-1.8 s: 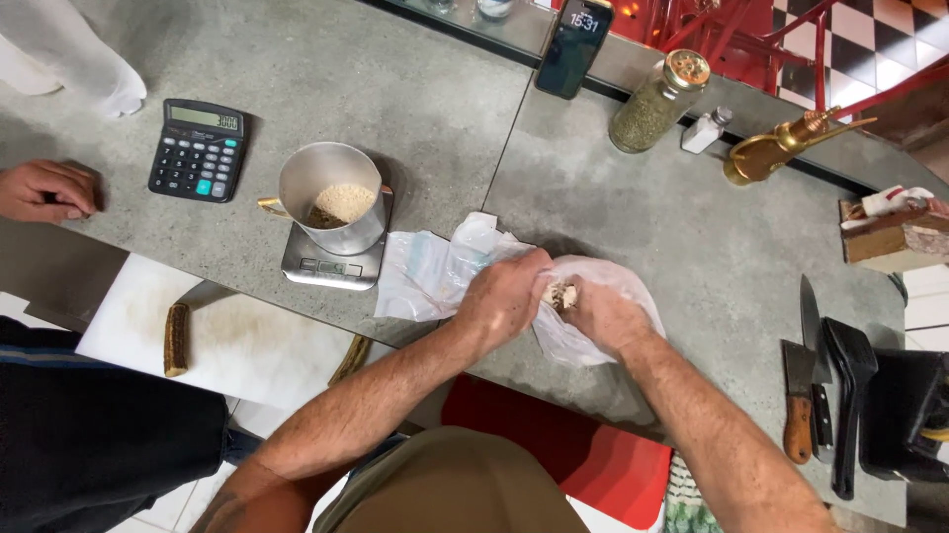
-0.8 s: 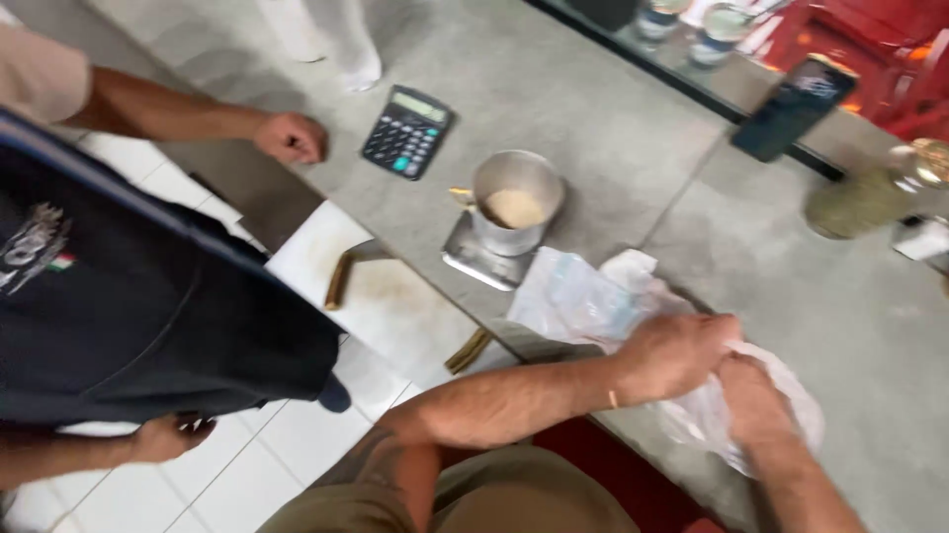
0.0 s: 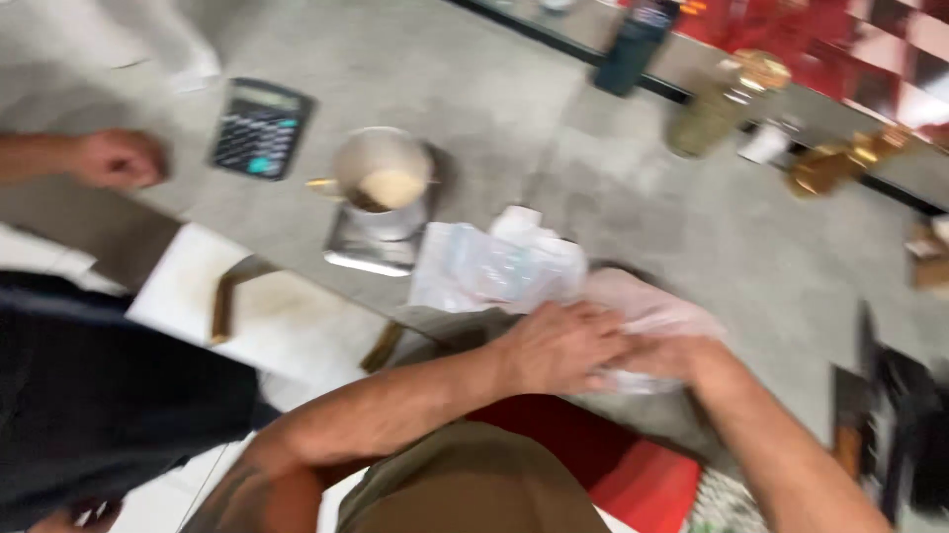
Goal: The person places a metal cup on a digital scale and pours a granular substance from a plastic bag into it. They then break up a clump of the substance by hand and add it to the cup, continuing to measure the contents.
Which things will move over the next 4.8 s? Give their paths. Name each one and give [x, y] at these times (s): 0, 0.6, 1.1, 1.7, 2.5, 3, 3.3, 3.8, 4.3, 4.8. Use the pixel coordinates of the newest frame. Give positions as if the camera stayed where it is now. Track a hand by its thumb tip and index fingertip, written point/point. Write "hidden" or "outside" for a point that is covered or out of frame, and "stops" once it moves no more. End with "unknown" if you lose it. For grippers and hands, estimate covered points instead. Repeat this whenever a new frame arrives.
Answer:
translucent plastic bag: [647, 323] [651, 311] [646, 319] [642, 313] [649, 333] [656, 340] [662, 322] [633, 323] [653, 336] [660, 349]
beige crumbly yeast: hidden hidden [604, 300] [608, 306] [613, 314] [612, 319] [614, 307] [609, 310] [603, 312] [617, 324]
left hand: [610, 365]/[633, 342] [585, 340]/[603, 340] [583, 324]/[599, 323] [578, 326]/[593, 324] [571, 330]/[585, 324] [574, 328]/[590, 323] [598, 354]/[613, 353] [581, 333]/[608, 334] [577, 341]/[591, 334] [581, 339]/[599, 332]
right hand: [654, 342]/[655, 325] [597, 332]/[589, 296] [603, 322]/[600, 276] [605, 318]/[586, 284] [611, 320]/[617, 306] [622, 325]/[604, 304] [617, 305]/[623, 295] [591, 330]/[575, 295] [601, 341]/[602, 317] [615, 324]/[625, 328]

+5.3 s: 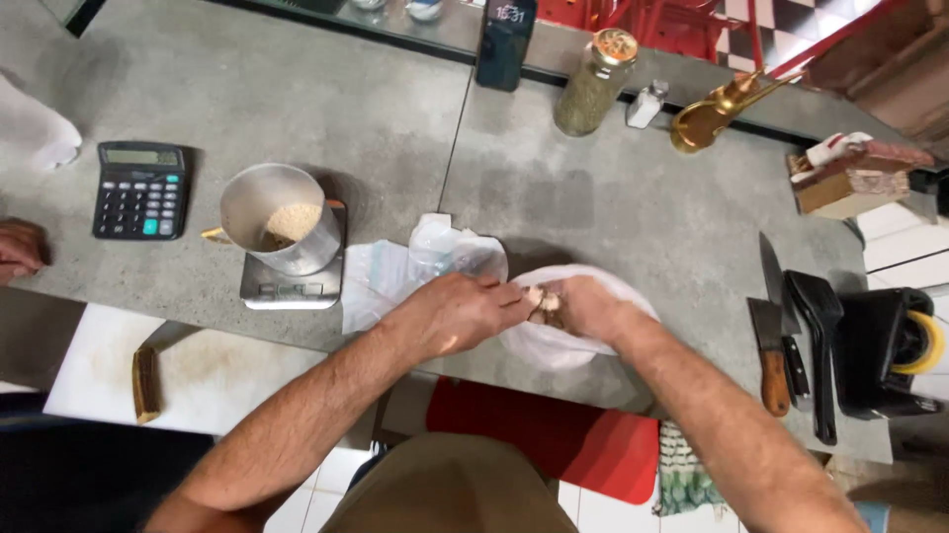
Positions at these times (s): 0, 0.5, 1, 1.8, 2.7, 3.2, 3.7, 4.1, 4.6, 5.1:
translucent plastic bag: [572, 320] [553, 314] [567, 315] [568, 324] [572, 324] [564, 317] [548, 311] [556, 310] [549, 299] [558, 314]
beige crumbly yeast: [544, 301] [526, 313] [538, 299] [532, 310] [538, 315] [551, 310] [541, 300] [534, 292] stops
left hand: [497, 318]/[513, 309] [498, 329]/[510, 322] [507, 329]/[510, 323] [500, 333]/[511, 326] [497, 347]/[527, 332] [505, 316]/[544, 303] [490, 305]/[518, 294] [485, 299]/[510, 296] [499, 290]/[512, 287] [505, 296]/[504, 291]
right hand: [542, 309]/[533, 306] [514, 309]/[499, 292] [529, 319]/[529, 296] [528, 326]/[531, 297] [547, 323]/[529, 288] [558, 326]/[526, 302] [527, 296]/[520, 284] [522, 299]/[512, 288] [525, 294]/[512, 284] [522, 294]/[517, 294]

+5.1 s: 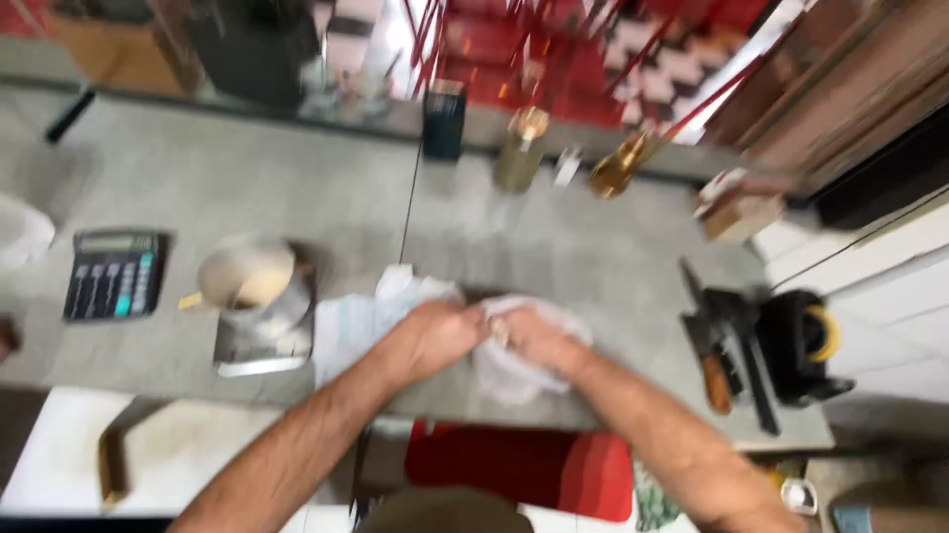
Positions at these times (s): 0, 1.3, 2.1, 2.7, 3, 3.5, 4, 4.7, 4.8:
translucent plastic bag: [528, 349] [531, 343] [551, 335] [538, 350] [545, 338] [534, 336] [522, 332] [507, 344] [512, 346]
crumpled white paper wrapper: [377, 314] [377, 314] [377, 314] [394, 272] [391, 246] stops
beige crumbly yeast: [500, 332] hidden hidden hidden hidden [519, 332] [499, 331] [491, 351] [493, 351]
left hand: [475, 335]/[474, 331] [478, 329]/[494, 320] [492, 391]/[512, 356] [394, 313]/[401, 294] [515, 391]/[516, 347] [465, 355]/[479, 348] [435, 330]/[452, 324] [465, 348]/[455, 335] [456, 344]/[450, 350]
right hand: [494, 336]/[490, 337] [523, 352]/[491, 339] [524, 356]/[511, 330] [520, 355]/[516, 345] [535, 364]/[515, 343] [515, 365]/[520, 357] [504, 350]/[504, 341] [496, 351]/[491, 341] [492, 356]/[485, 348]

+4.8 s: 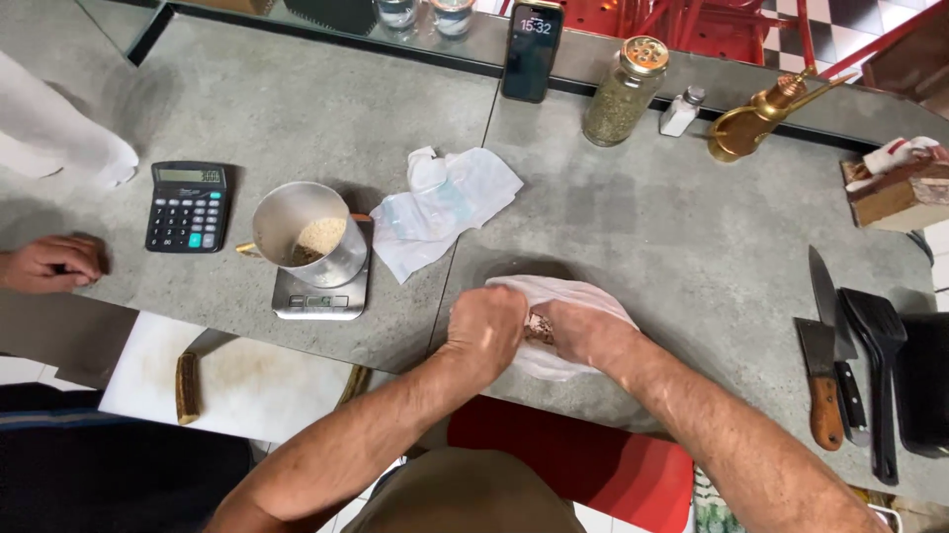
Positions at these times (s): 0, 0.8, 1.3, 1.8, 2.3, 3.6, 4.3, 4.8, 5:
translucent plastic bag: [560, 326] [549, 295] [528, 312] [538, 315] [537, 315] [525, 313] [521, 308] [504, 314] [492, 326]
beige crumbly yeast: [540, 327] [541, 310] [532, 312] [523, 315] [514, 318] [505, 317] [489, 286] [485, 285] [471, 316]
left hand: [499, 317]/[492, 323] [532, 372]/[538, 345] [478, 336]/[483, 330] [478, 360]/[491, 357] [466, 340]/[472, 333] [468, 355]/[483, 342] [458, 339]/[476, 336] [448, 326]/[468, 317] [430, 335]/[449, 331]
right hand: [538, 333]/[531, 323] [538, 300]/[534, 304] [503, 332]/[493, 335] [507, 330]/[487, 318] [503, 312]/[504, 302] [502, 316]/[473, 278] [502, 341]/[479, 331] [483, 317]/[457, 302] [507, 311]/[487, 291]

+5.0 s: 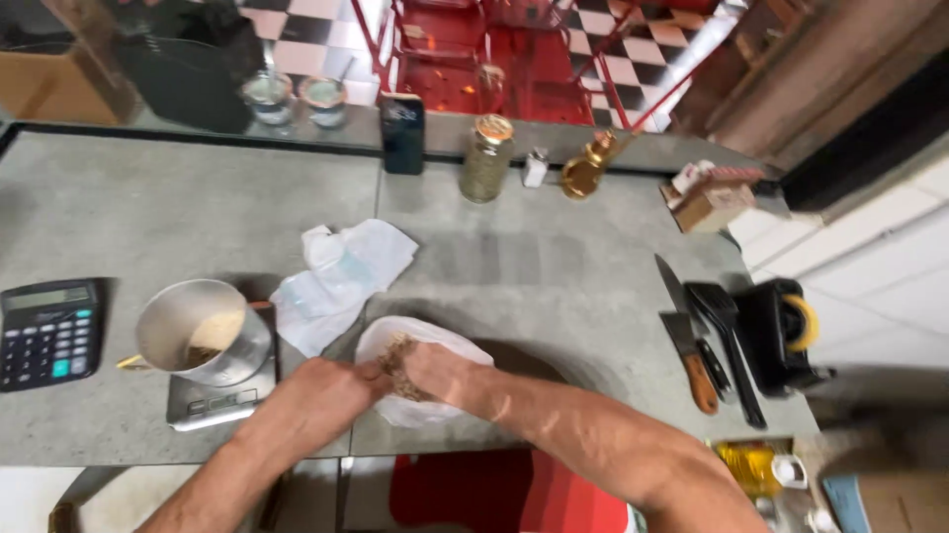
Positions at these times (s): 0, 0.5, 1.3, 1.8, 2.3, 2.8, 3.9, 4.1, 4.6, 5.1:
translucent plastic bag: [421, 370] [440, 351] [455, 349] [413, 353] [390, 346] stops
beige crumbly yeast: [400, 366] [419, 343] hidden hidden [381, 331] [376, 350] [401, 346] [394, 349] [356, 339] [356, 339]
left hand: [361, 392]/[379, 384] [373, 371]/[380, 364] [396, 396]/[400, 393] [360, 375]/[365, 377] [322, 361]/[321, 356] [323, 405]/[330, 388] [342, 503]/[353, 482] [327, 506]/[340, 487] outside/[266, 527] outside
right hand: [434, 353]/[411, 338] [420, 367]/[419, 360] [427, 366]/[423, 365] [379, 359]/[372, 355] [376, 349]/[367, 330] [393, 339]/[382, 329] [393, 343]/[396, 346] [383, 349]/[386, 358] [287, 296]/[308, 302] [216, 310]/[191, 312]

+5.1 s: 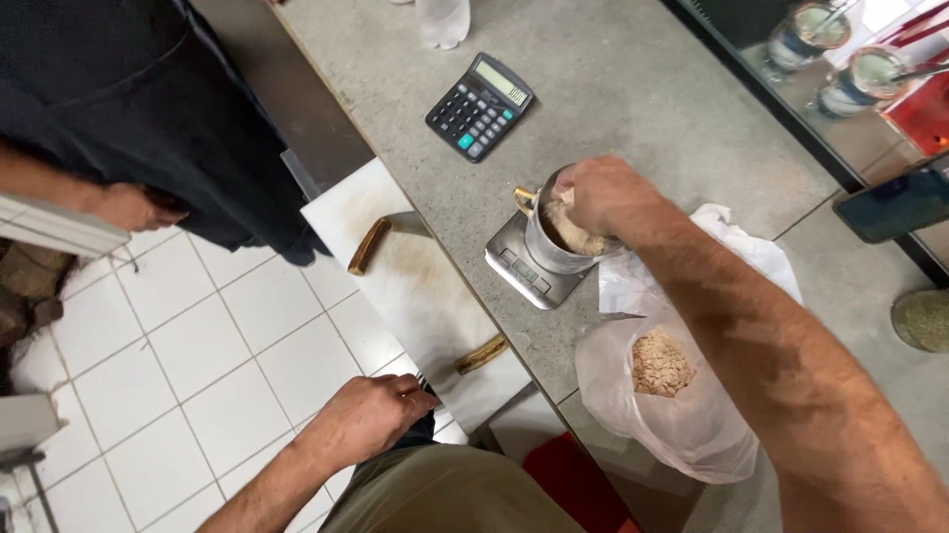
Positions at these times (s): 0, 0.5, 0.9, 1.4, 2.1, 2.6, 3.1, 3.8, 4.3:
translucent plastic bag: [664, 391] [664, 391] [664, 391] [664, 391] [670, 400] [681, 380] [673, 387] [673, 378] [673, 378]
beige crumbly yeast: [661, 363] [661, 363] [661, 363] [661, 363] hidden hidden [662, 353] [746, 310] [571, 228]
left hand: [421, 414]/[429, 403] [420, 406]/[423, 396] [421, 401]/[426, 391] [423, 403]/[428, 391] [605, 435]/[637, 421] [629, 422]/[639, 412] [610, 395]/[632, 383] [514, 408]/[540, 392] [450, 384]/[464, 366]
right hand: [576, 214]/[556, 194] [586, 224]/[564, 211] [565, 237]/[576, 212] [563, 229]/[572, 213] [634, 382]/[629, 381] [629, 367]/[618, 348] [635, 350]/[631, 348] [705, 330]/[694, 334] [591, 231]/[577, 202]

